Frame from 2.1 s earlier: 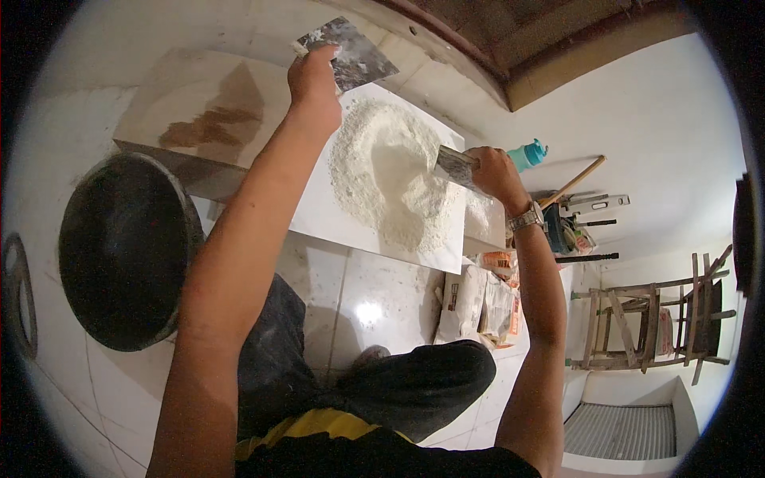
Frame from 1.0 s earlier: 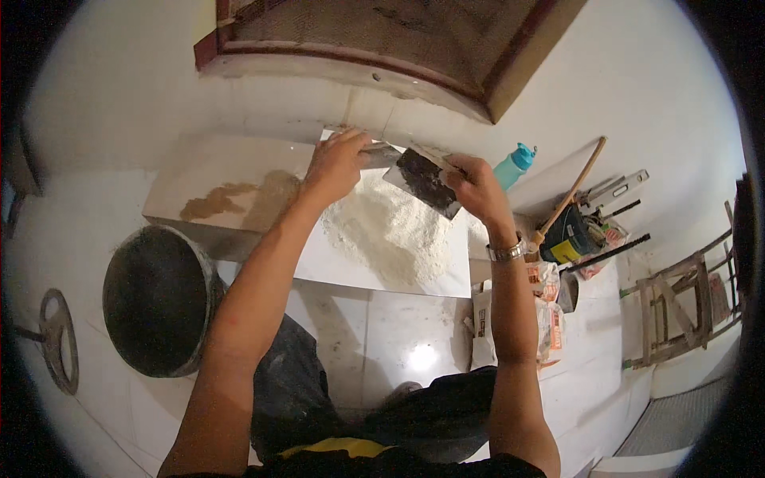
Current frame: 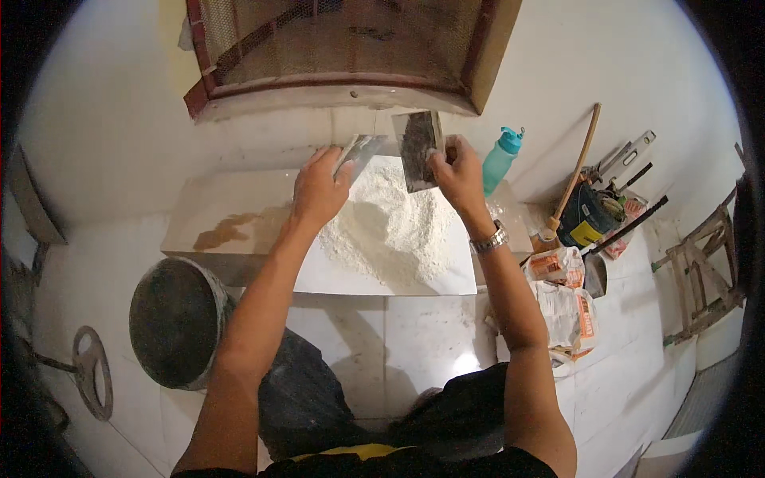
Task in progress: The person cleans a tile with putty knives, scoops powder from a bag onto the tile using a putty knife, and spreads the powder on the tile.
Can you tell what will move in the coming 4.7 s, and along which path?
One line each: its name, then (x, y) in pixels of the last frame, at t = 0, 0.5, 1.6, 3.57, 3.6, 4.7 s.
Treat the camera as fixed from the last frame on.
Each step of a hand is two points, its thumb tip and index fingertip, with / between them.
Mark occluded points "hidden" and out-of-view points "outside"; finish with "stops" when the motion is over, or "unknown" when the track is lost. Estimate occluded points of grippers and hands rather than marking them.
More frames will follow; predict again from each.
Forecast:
metal putty knife with powdery handle: (360, 154) (398, 171) (401, 169) (387, 178) (379, 175) (409, 180)
dark metal putty knife: (418, 151) (416, 164) (417, 175) (412, 186) (406, 188) (428, 145)
left hand: (349, 166)/(344, 152) (389, 202)/(394, 173) (397, 198)/(397, 183) (392, 195)/(390, 188) (387, 190)/(384, 183) (404, 213)/(407, 178)
right hand: (434, 153)/(439, 151) (419, 176)/(413, 156) (411, 189)/(404, 175) (414, 186)/(407, 178) (411, 188)/(404, 180) (443, 145)/(433, 148)

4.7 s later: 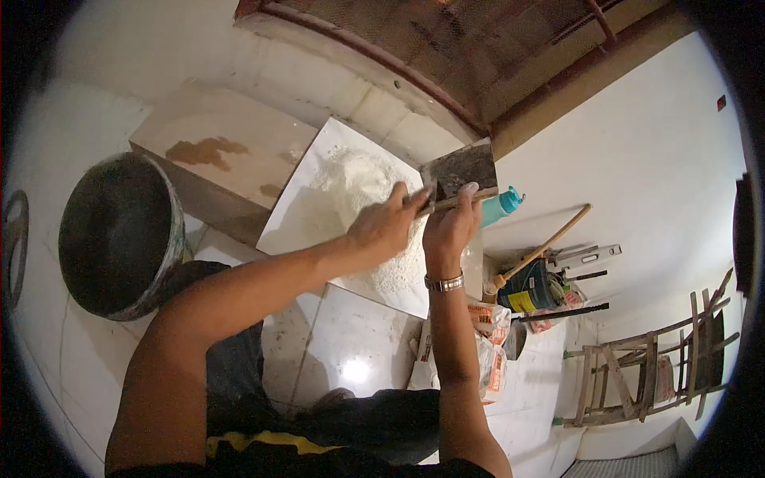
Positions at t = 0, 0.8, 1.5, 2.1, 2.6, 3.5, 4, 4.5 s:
metal putty knife with powdery handle: (426, 195) (394, 167) (419, 176) (408, 178) (387, 141) (389, 151) (372, 152) (381, 143)
dark metal putty knife: (461, 174) (443, 177) (437, 184) (431, 195) (380, 175) (378, 169) (390, 178) (380, 190)
left hand: (406, 221)/(424, 191) (386, 188)/(395, 170) (404, 195)/(413, 177) (406, 192)/(405, 181) (368, 138)/(390, 153) (365, 140)/(393, 159) (362, 128)/(400, 148) (361, 131)/(392, 153)
right hand: (476, 182)/(465, 179) (462, 184)/(455, 183) (443, 181)/(436, 176) (441, 192)/(440, 193) (381, 196)/(389, 175) (380, 186)/(389, 172) (402, 175)/(399, 182) (386, 187)/(388, 186)

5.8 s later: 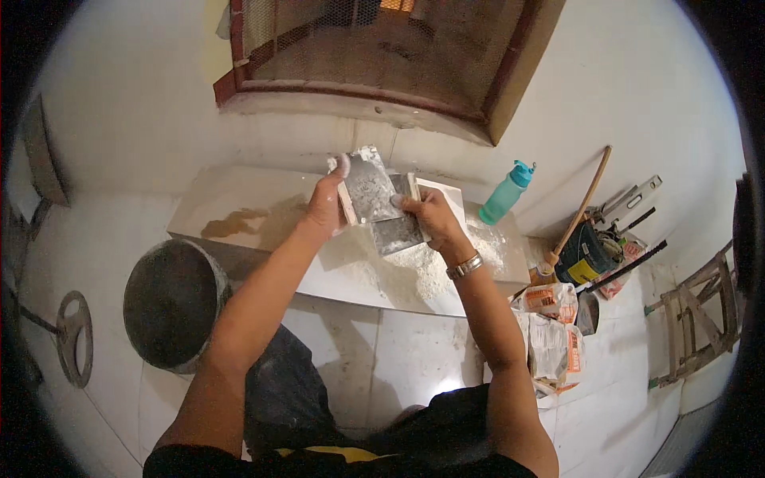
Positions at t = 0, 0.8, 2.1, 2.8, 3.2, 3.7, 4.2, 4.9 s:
metal putty knife with powdery handle: (366, 186) (325, 156) (333, 167) (359, 174) (373, 171) (364, 180) (370, 179) (375, 200)
dark metal putty knife: (399, 225) (339, 208) (364, 196) (351, 201) (362, 191) (371, 201) (360, 198) (394, 189)
left hand: (344, 156)/(373, 162) (290, 142)/(328, 137) (288, 148)/(336, 136) (324, 163)/(371, 163) (337, 166)/(381, 168) (337, 167)/(382, 173) (339, 169)/(381, 180) (354, 168)/(393, 183)
right hand: (397, 200)/(397, 205) (352, 236)/(344, 209) (372, 227)/(366, 198) (357, 225)/(360, 197) (372, 202)/(376, 180) (383, 200)/(385, 181) (370, 209)/(372, 190) (396, 197)/(396, 186)

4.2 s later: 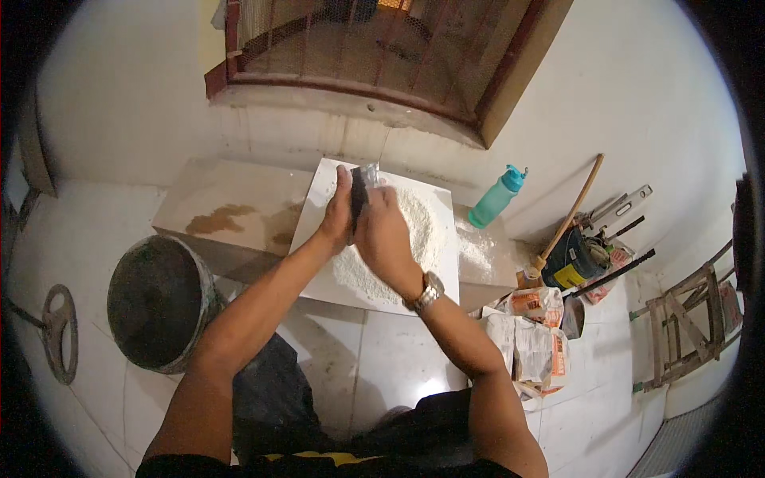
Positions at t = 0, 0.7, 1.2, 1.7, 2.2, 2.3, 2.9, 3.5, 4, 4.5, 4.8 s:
metal putty knife with powdery handle: (368, 179) (372, 201) (362, 194) (354, 180) (343, 165) (348, 169) (381, 174) (376, 176) (397, 177) (373, 160) (368, 167)
dark metal putty knife: (357, 198) (392, 191) (399, 196) (408, 189) (443, 145) (441, 148) (409, 188) (403, 195) (413, 185) (417, 194) (425, 187)
left hand: (338, 167)/(379, 181) (353, 168)/(390, 184) (348, 158)/(371, 167) (343, 154)/(353, 160) (338, 155)/(342, 153) (345, 158)/(346, 157) (392, 193)/(389, 171) (382, 185)/(383, 175) (401, 198)/(400, 189) (368, 165)/(367, 162) (350, 189)/(369, 187)
right hand: (367, 210)/(369, 191) (393, 199)/(394, 188) (412, 182)/(425, 161) (422, 179)/(424, 153) (443, 173)/(440, 190) (443, 171)/(438, 187) (411, 206)/(404, 187) (404, 216)/(393, 188) (399, 205)/(398, 191) (424, 190)/(433, 194) (435, 171)/(432, 177)

